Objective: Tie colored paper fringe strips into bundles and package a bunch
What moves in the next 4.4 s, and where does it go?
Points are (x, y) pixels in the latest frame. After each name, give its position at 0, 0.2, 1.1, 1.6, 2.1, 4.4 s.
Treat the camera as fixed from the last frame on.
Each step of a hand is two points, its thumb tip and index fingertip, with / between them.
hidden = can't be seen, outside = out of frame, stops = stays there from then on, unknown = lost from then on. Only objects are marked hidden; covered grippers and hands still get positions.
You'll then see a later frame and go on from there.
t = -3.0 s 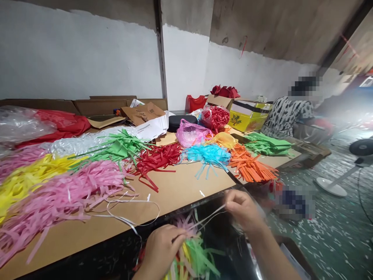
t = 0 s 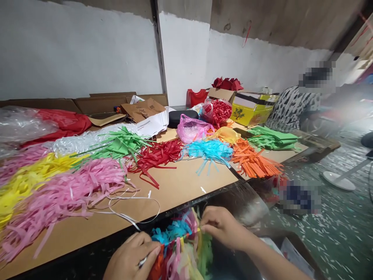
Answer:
multicolored paper fringe bundle: (182, 247) (181, 251) (172, 259) (175, 250) (170, 222) (124, 158)
right hand: (200, 228)/(200, 232) (198, 222)/(200, 226) (190, 226)/(193, 237) (187, 256)/(184, 249) (162, 199)/(159, 208) (159, 159)/(158, 162)

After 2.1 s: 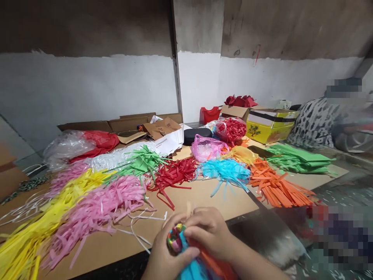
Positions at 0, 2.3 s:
multicolored paper fringe bundle: (189, 253) (147, 178)
left hand: (193, 246)/(184, 221) (146, 181)/(145, 171)
right hand: (184, 229)/(179, 235) (177, 180)/(176, 182)

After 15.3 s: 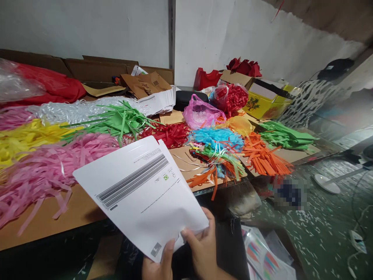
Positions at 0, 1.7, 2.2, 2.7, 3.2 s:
white printed packaging card: (146, 198) (190, 233) (190, 229) (190, 231) (196, 234)
right hand: (185, 228)/(200, 210) (206, 192)/(200, 198) (199, 206)/(202, 209) (201, 209)/(201, 209) (204, 208)/(204, 211)

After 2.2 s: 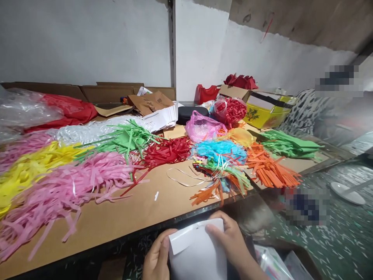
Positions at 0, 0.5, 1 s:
white printed packaging card: (198, 250) (198, 253) (205, 256)
left hand: (166, 235)/(175, 232) (177, 235)/(183, 233) (179, 250)/(186, 246)

